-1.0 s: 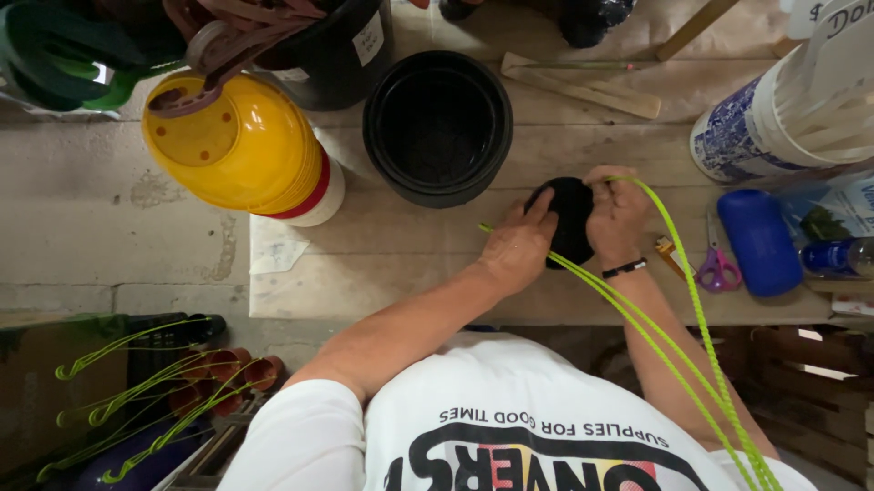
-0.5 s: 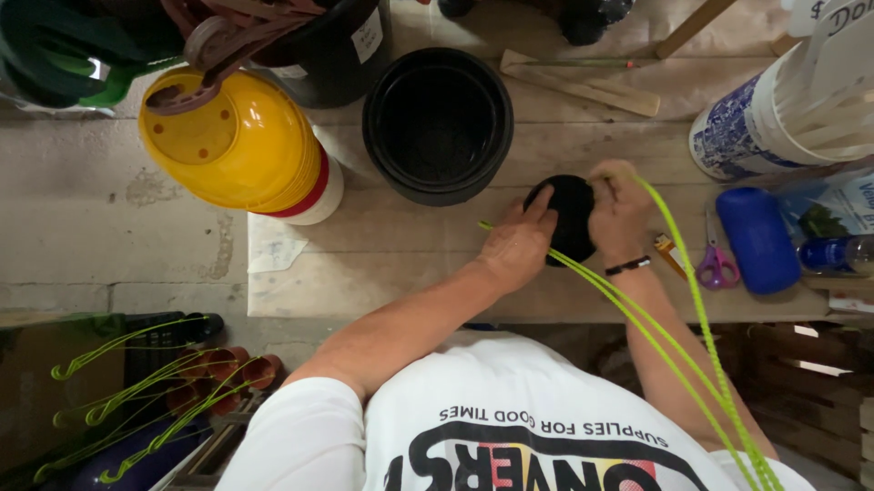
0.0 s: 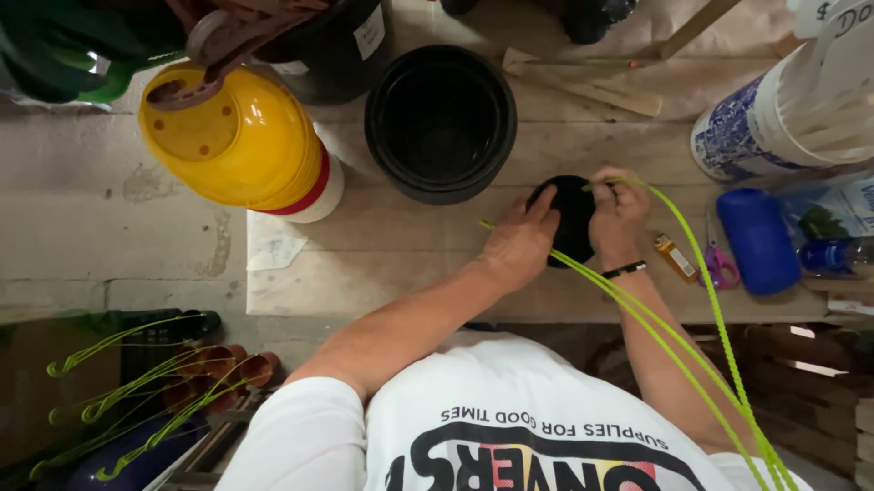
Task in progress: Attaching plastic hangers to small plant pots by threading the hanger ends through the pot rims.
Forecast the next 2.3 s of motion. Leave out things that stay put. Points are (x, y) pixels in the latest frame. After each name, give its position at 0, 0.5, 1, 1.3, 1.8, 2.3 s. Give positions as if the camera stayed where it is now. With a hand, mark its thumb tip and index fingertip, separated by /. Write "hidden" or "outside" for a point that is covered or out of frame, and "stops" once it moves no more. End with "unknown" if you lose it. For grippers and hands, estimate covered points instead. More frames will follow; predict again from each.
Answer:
lime green plastic pot hanger: (690, 351) (689, 338) (719, 41) (722, 10) outside (649, 4)
left hand: (540, 235)/(556, 211) (539, 240)/(561, 215) (547, 251)/(567, 237) (546, 245)/(564, 241) (553, 239)/(570, 236) (583, 247)/(594, 244)
right hand: (598, 186)/(594, 181) (600, 181)/(596, 178) (597, 181)/(594, 177) (646, 242)/(672, 219) outside (585, 306)/(595, 282)

